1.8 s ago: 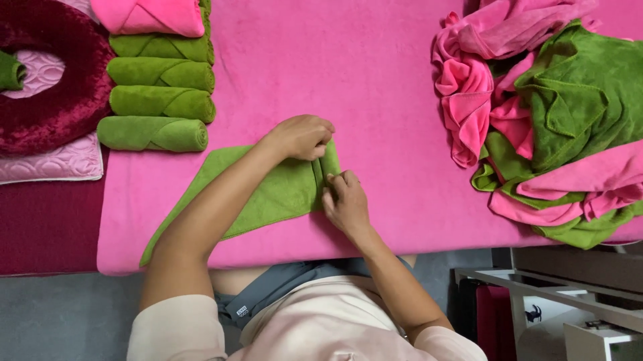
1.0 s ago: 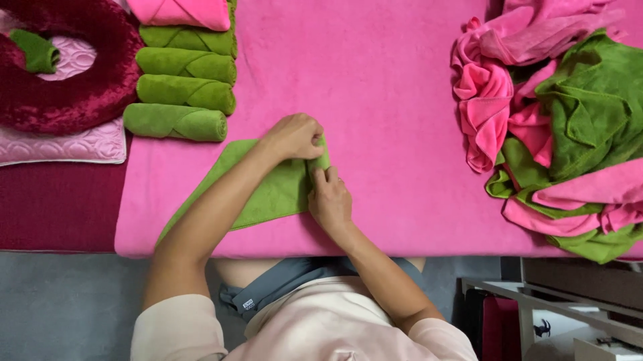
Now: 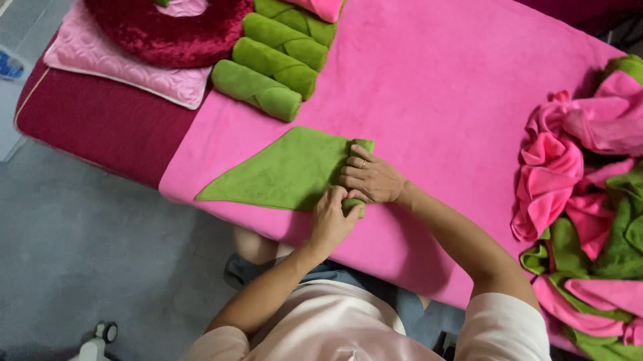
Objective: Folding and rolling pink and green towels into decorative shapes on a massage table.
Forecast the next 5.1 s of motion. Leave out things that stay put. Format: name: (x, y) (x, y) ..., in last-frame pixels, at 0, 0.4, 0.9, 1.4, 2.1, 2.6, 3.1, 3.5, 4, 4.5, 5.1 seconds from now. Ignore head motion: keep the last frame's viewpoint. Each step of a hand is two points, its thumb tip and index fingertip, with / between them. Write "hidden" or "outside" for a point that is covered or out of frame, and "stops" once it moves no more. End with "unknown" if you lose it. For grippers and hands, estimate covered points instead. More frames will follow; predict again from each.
light green towel: (306, 172) (301, 174) (291, 173) (291, 169) (279, 173) (274, 169) (359, 185) (392, 198) (388, 187) (385, 174) (413, 190)
left hand: (358, 207)/(345, 197) (344, 208)/(332, 200) (337, 207)/(325, 197) (323, 206)/(310, 199) (308, 203)/(291, 194) (301, 189)/(277, 179) (353, 195)/(354, 177) (388, 204)/(392, 183) (387, 192)/(397, 168) (383, 195)/(386, 163) (379, 168)/(398, 162)
right hand: (347, 200)/(337, 180) (314, 187)/(327, 175) (314, 180)/(327, 171) (316, 185)/(310, 170) (295, 178)/(292, 167) (267, 156)/(274, 154) (371, 196)/(369, 176) (396, 212)/(398, 203) (410, 208)/(412, 209) (454, 206)/(395, 207) (424, 207)/(434, 202)

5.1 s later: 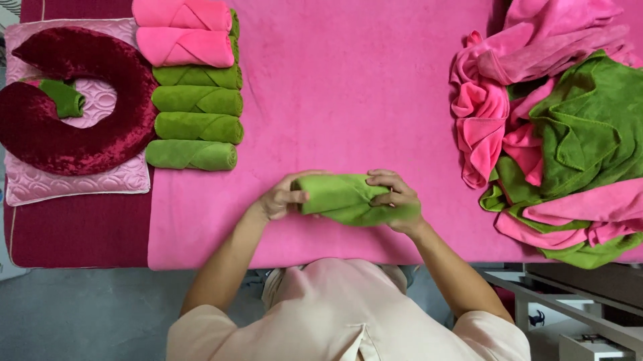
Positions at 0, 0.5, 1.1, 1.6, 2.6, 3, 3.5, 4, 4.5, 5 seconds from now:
light green towel: (347, 198) (339, 187) (334, 175) (343, 177) (347, 187) (347, 190) (338, 185) (336, 184) (332, 188) (328, 186)
left hand: (307, 195)/(329, 174) (303, 198)/(324, 170) (316, 180)/(317, 159) (350, 182)/(342, 180) (361, 180)/(364, 178) (363, 182)/(366, 181) (358, 174)/(363, 178) (361, 177)/(363, 179) (358, 178)/(365, 179) (346, 195)/(352, 160)
right hand: (362, 207)/(368, 202) (348, 209)/(348, 204) (357, 192)/(357, 188) (360, 181)/(360, 178) (365, 189)/(369, 183) (363, 194)/(366, 184) (366, 188)/(369, 181) (367, 178)/(376, 175) (362, 179)/(364, 175) (355, 178)/(358, 179)

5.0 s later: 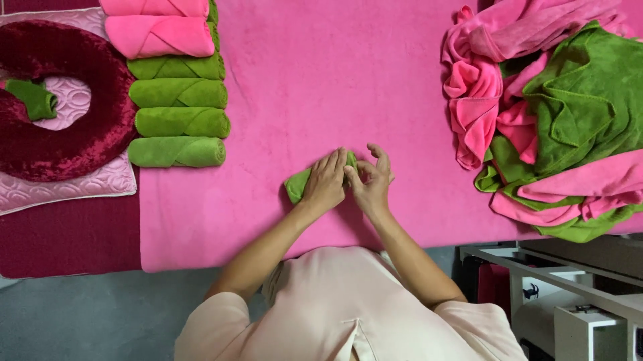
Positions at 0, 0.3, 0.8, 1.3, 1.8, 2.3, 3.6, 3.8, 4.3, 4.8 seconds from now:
light green towel: (320, 178) (321, 178) (333, 151) (332, 155) (332, 139) (331, 123) (336, 155) (334, 155) (331, 150) (332, 159)
left hand: (339, 186)/(343, 151) (343, 186)/(346, 151) (339, 143)/(309, 112) (333, 171)/(332, 141) (334, 153)/(327, 122) (327, 110)/(316, 96) (304, 154)/(303, 142) (312, 148)/(312, 145) (327, 143)/(322, 134) (325, 170)/(327, 147)
right hand: (347, 169)/(349, 170) (349, 164)/(345, 173) (336, 183)/(355, 147) (345, 166)/(344, 141) (336, 147)/(340, 123) (329, 102)/(338, 96) (360, 148)/(364, 135) (351, 144)/(353, 139) (329, 149)/(333, 132) (329, 169)/(338, 142)

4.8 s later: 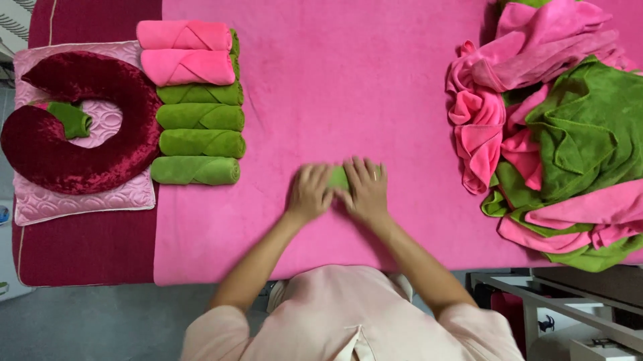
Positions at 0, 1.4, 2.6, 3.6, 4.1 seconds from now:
light green towel: (338, 178) (210, 114) (187, 100) stops
dark green towel: (588, 128) (588, 128) (588, 128) (505, 197) (426, 201)
left hand: (332, 189)/(333, 167) (214, 134)/(224, 97) (318, 199)/(309, 179) (436, 239)/(430, 222) (360, 229)/(372, 208)
right hand: (335, 188)/(344, 163) (389, 170)/(388, 156) (560, 166)/(580, 168) (466, 288)/(444, 256) (513, 202)/(514, 199)

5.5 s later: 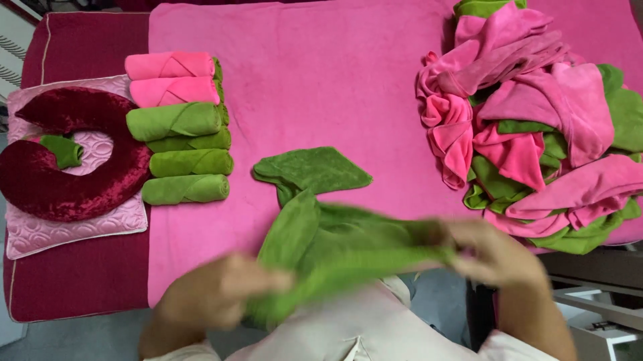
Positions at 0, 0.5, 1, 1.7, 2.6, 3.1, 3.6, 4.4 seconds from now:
dark green towel: (332, 231) (327, 92) outside (332, 99) (332, 107) (329, 115) (327, 112) (329, 110)
left hand: (255, 299)/(296, 292) (212, 90)/(224, 100) (229, 38)/(254, 8) (281, 207)/(294, 203) (290, 151)/(278, 141) (274, 99)/(267, 100) (320, 118)/(310, 104) (306, 146)/(279, 130)
right hand: (444, 267)/(450, 267) (434, 62)/(433, 79) (488, 21)/(473, 16) (397, 190)/(388, 188) (377, 146)/(388, 131) (332, 113)/(340, 93) (323, 118)/(324, 97) (367, 119)/(384, 100)

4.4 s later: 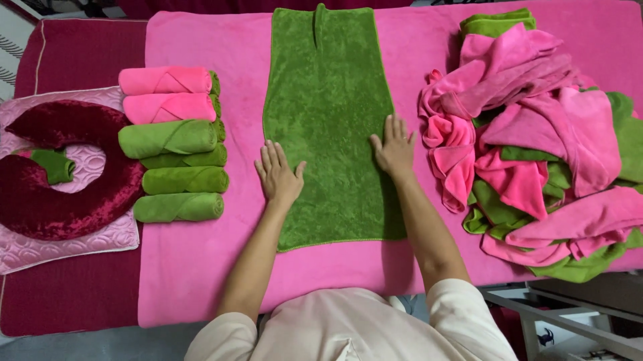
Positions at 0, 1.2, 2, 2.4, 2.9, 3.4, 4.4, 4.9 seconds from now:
dark green towel: (330, 125) (333, 125) (337, 125) (340, 128) (342, 127) (337, 126) (328, 122) (319, 108)
left hand: (305, 162)/(278, 145) (322, 171)/(303, 150) (307, 249)/(310, 241) (295, 248)/(299, 244) (324, 212)/(321, 202) (295, 239)/(277, 212) (289, 248)/(285, 242) (269, 251)/(272, 241)
right hand: (368, 137)/(387, 117) (326, 163)/(330, 140) (348, 248)/(346, 233) (350, 240)/(352, 239) (336, 212)/(338, 203) (388, 232)/(395, 206) (406, 175)/(401, 176) (271, 117)/(270, 116)

